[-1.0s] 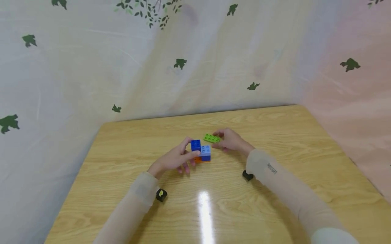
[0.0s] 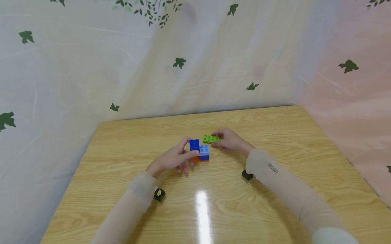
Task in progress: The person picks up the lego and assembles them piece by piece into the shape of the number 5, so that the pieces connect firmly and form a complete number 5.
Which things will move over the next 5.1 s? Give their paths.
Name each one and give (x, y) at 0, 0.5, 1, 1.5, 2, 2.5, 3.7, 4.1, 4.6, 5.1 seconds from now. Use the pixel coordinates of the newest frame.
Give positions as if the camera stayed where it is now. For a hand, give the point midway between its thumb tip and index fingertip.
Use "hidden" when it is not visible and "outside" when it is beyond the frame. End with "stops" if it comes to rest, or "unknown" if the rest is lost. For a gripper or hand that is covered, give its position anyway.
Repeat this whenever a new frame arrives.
lime green lego plate: (211, 139) (210, 140) (207, 132) (205, 133) (204, 135) (201, 138) (199, 141) stops
right hand: (212, 140) (212, 141) (207, 132) (206, 132) (204, 134) (202, 137) (200, 142) stops

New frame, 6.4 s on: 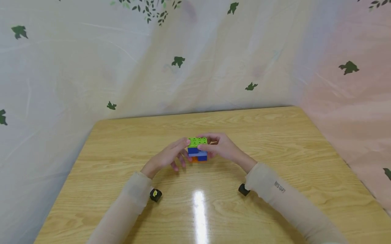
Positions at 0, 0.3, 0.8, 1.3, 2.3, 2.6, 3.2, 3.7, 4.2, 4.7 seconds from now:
lime green lego plate: (197, 142) (198, 143) (199, 141) (199, 141) (199, 138) (200, 134) (200, 134) (199, 134) (198, 136) (197, 138)
right hand: (199, 142) (199, 143) (200, 141) (204, 141) (204, 139) (206, 135) (207, 134) (206, 134) (206, 138) (206, 140)

